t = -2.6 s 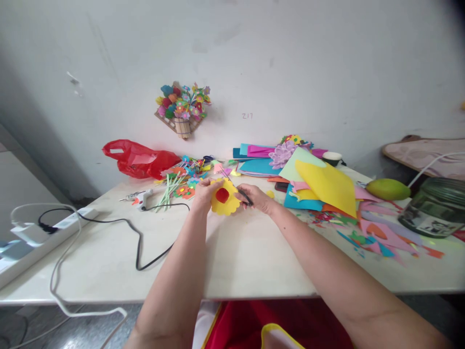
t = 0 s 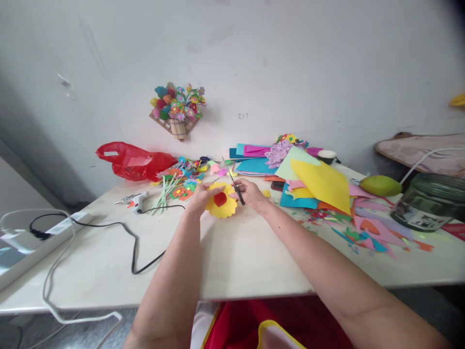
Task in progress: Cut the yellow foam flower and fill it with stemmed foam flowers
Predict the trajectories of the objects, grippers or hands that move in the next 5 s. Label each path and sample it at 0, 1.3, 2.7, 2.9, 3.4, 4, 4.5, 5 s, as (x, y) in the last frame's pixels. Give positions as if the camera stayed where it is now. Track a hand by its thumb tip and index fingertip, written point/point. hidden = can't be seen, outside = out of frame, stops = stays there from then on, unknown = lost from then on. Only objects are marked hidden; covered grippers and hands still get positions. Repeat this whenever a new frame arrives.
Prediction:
left hand: (225, 188)/(222, 190) (220, 186)/(212, 190) (222, 187)/(216, 192) (221, 186)/(216, 191) stops
right hand: (229, 196)/(232, 186) (231, 198)/(234, 197) (232, 201)/(234, 200) (230, 199)/(233, 198) (229, 196)/(232, 198) (227, 196)/(231, 197) stops

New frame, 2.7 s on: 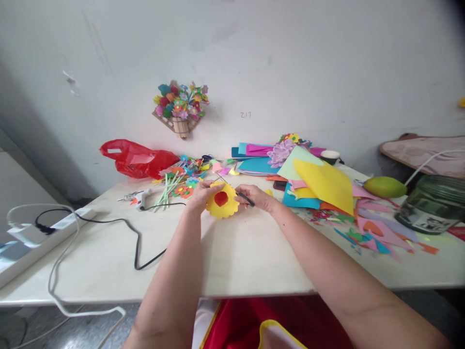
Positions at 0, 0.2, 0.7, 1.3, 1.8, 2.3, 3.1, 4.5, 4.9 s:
right hand: (234, 199)/(236, 198) (232, 198)/(235, 197) (231, 194)/(234, 197) (230, 195)/(233, 196) (230, 195)/(233, 193) (229, 196)/(233, 193) (229, 196)/(234, 194) (234, 197)/(235, 194) (235, 194)/(238, 183)

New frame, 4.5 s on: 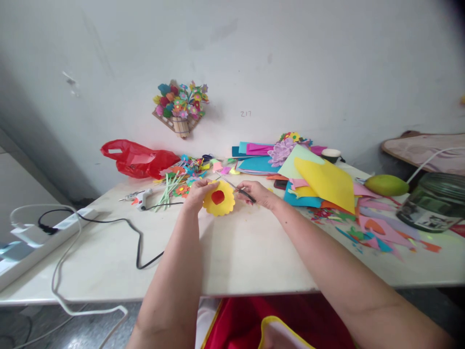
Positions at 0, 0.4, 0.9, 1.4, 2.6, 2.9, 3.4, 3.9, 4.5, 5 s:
yellow foam flower with red center: (219, 198) (226, 203) (230, 199) (225, 200) (226, 204) stops
black-handled scissors: (239, 190) (241, 185) (245, 182) (242, 185) (244, 183) (243, 183) (240, 188) (240, 192) stops
left hand: (219, 184)/(214, 187) (230, 190)/(225, 194) (227, 192)/(222, 191) (224, 186)/(218, 189) (228, 189)/(220, 195) (228, 190)/(223, 194) (226, 188)/(219, 192) stops
right hand: (235, 196)/(236, 193) (236, 193)/(239, 183) (239, 187)/(241, 179) (237, 190)/(239, 182) (237, 189)/(239, 180) (238, 190)/(239, 181) (238, 191)/(238, 195) (236, 198)/(237, 198) stops

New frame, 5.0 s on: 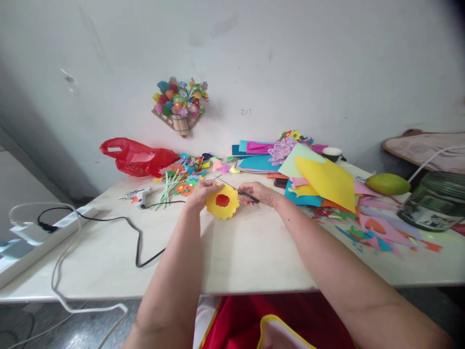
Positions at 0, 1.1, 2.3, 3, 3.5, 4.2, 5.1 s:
yellow foam flower with red center: (222, 202) (223, 201) (222, 201) (224, 205) (227, 197) (230, 184) (218, 173)
black-handled scissors: (240, 192) (239, 191) (238, 190) (242, 186) (242, 183) (245, 178) (242, 181)
left hand: (224, 186)/(218, 190) (223, 185)/(216, 189) (223, 186)/(216, 189) (226, 191)/(221, 193) (209, 168)/(210, 176) (237, 181)/(236, 186) (222, 179)/(221, 176)
right hand: (237, 199)/(236, 197) (234, 198)/(236, 198) (233, 195)/(239, 200) (236, 196)/(237, 188) (235, 190)/(238, 181) (238, 183)/(242, 176) (237, 184)/(239, 186)

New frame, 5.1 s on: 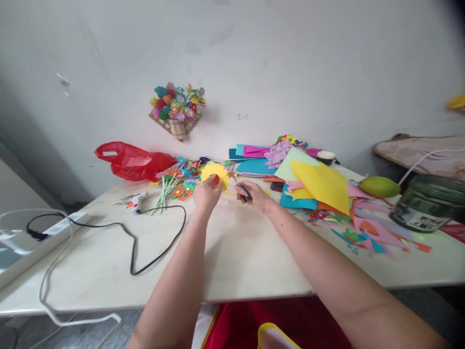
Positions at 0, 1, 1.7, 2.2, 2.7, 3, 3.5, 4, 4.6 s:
yellow foam flower with red center: (215, 177) (215, 180) (215, 180) (215, 180) (215, 180) (215, 181) (226, 183) (228, 200) (229, 196)
left hand: (219, 183)/(218, 180) (222, 183)/(216, 182) (222, 183)/(216, 181) (223, 183)/(216, 181) (222, 183)/(216, 182) (223, 181)/(217, 183) (232, 188)/(229, 189) (198, 176)/(198, 182) (224, 187)/(217, 193)
right hand: (235, 188)/(236, 190) (231, 192)/(233, 197) (231, 191)/(235, 197) (231, 191)/(236, 197) (234, 188)/(235, 195) (234, 188)/(237, 195) (236, 187)/(239, 180) stops

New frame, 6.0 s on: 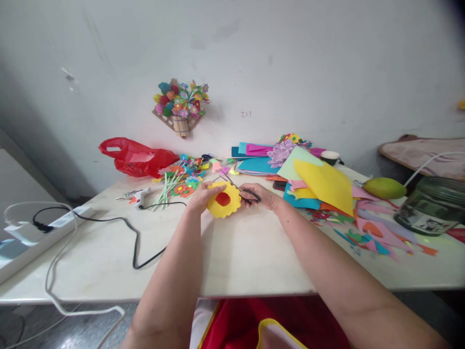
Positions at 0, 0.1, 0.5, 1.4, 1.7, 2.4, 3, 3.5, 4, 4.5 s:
left hand: (225, 187)/(224, 190) (225, 187)/(224, 190) (224, 188)/(222, 190) (225, 186)/(223, 189) (224, 186)/(222, 189) (223, 188)/(221, 192) (224, 194)/(222, 195) (224, 198)/(220, 190) (220, 193)/(215, 185) (218, 191)/(212, 184)

